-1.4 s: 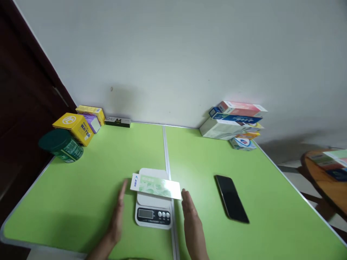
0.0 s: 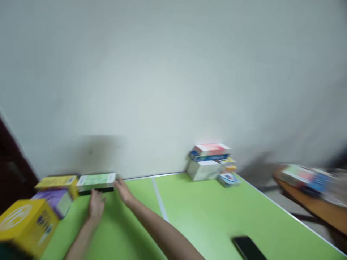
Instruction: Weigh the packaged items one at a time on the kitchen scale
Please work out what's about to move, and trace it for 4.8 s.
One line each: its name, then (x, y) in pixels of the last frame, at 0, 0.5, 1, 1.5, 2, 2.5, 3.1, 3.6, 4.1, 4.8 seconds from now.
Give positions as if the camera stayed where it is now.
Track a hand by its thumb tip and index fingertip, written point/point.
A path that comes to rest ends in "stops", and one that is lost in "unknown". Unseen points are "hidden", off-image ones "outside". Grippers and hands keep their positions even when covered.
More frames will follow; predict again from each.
pink toothpaste box: (211, 149) (211, 149) (210, 146) (230, 151) outside outside outside (107, 179) (96, 175) (96, 175)
left hand: (104, 185)/(104, 181) (207, 204)/(205, 203) unknown
right hand: (113, 181)/(112, 179) (220, 189)/(215, 191) (244, 140)/(231, 143) (286, 151)/(256, 149) outside outside outside (122, 180)/(125, 171) (116, 174)/(110, 176) (241, 161)/(236, 160)

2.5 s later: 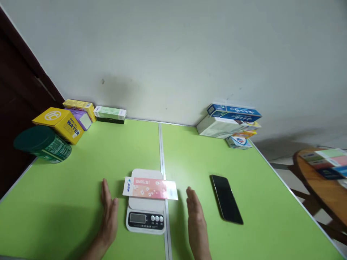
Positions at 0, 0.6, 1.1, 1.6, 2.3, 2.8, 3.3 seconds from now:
pink toothpaste box: (150, 188) (150, 171) (117, 111) (108, 107) stops
blue toothpaste box: (234, 113) (234, 113) (234, 113) (234, 113) (234, 113) (233, 107) (241, 140)
left hand: (113, 196)/(104, 181) (122, 188)/(121, 173) (102, 107)/(100, 105) (111, 115)/(112, 114) (227, 112)/(221, 111) unknown
right hand: (195, 208)/(191, 189) (180, 189)/(173, 174) (129, 109)/(134, 107) (124, 105)/(120, 108) (271, 117)/(266, 116) (293, 101)/(268, 106) outside/(300, 144)

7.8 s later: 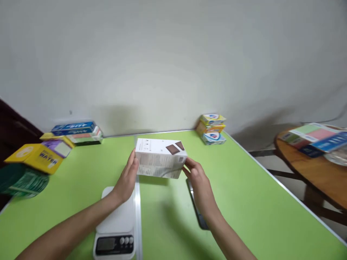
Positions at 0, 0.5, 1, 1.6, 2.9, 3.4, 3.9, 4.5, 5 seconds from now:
white carton with brown squares: (160, 157) (113, 202) (116, 201) (84, 156) (80, 147) stops
yellow and white soap box: (213, 118) (213, 118) (213, 118) (213, 118) (213, 118) (214, 117) (201, 135) (114, 214) (110, 214)
left hand: (135, 160)/(135, 151) (57, 238)/(75, 206) (54, 245)/(75, 212) (55, 162)/(61, 158) (194, 168)/(193, 166) (210, 114)/(217, 117) (194, 140)/(190, 133) (94, 236)/(99, 213) (78, 245)/(86, 223)

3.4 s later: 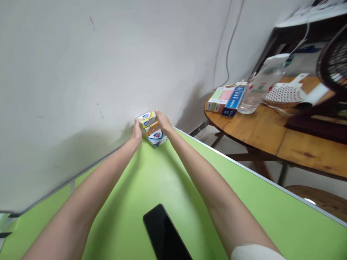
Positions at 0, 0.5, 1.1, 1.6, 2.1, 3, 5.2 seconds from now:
yellow and white soap box: (147, 118) (122, 156) outside outside outside outside outside
white and blue soap box: (157, 137) (157, 137) (157, 137) (157, 137) (157, 137) (157, 137) outside
left hand: (136, 119)/(147, 118) (100, 180)/(109, 161) outside outside outside outside unknown
right hand: (154, 108)/(151, 113) (131, 168)/(133, 149) outside outside outside outside unknown

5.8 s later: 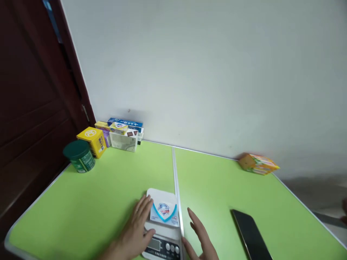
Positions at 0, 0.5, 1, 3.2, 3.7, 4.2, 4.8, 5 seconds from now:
white and blue soap box: (164, 212) (155, 197) (139, 136) hidden (133, 129) stops
orange laundry soap pack: (258, 164) (258, 164) (258, 164) (269, 162) (229, 188) (171, 208) (173, 208) (163, 201)
left hand: (151, 231)/(151, 201) (148, 207)/(153, 185) (122, 142)/(124, 132) unknown
right hand: (187, 237)/(189, 214) (165, 207)/(161, 189) (142, 141)/(141, 134) (291, 162)/(274, 160) (263, 203)/(242, 186) unknown

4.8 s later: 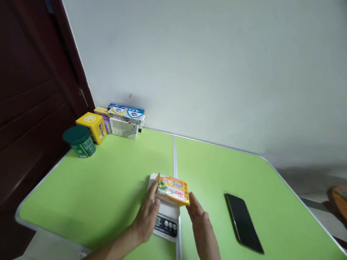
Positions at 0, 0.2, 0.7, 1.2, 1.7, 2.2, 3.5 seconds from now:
orange laundry soap pack: (173, 190) (162, 183) (117, 138) (115, 132) stops
dark green lidded jar: (80, 142) (80, 142) (80, 142) (80, 142) (80, 142) (83, 142) (166, 180)
left hand: (157, 198)/(156, 181) (154, 195)/(147, 175) (108, 139)/(110, 136) unknown
right hand: (204, 210)/(189, 191) (177, 198)/(173, 182) (121, 141)/(125, 135) (118, 136)/(126, 134) (100, 172)/(101, 167) (80, 151)/(89, 134) (180, 205)/(184, 169)

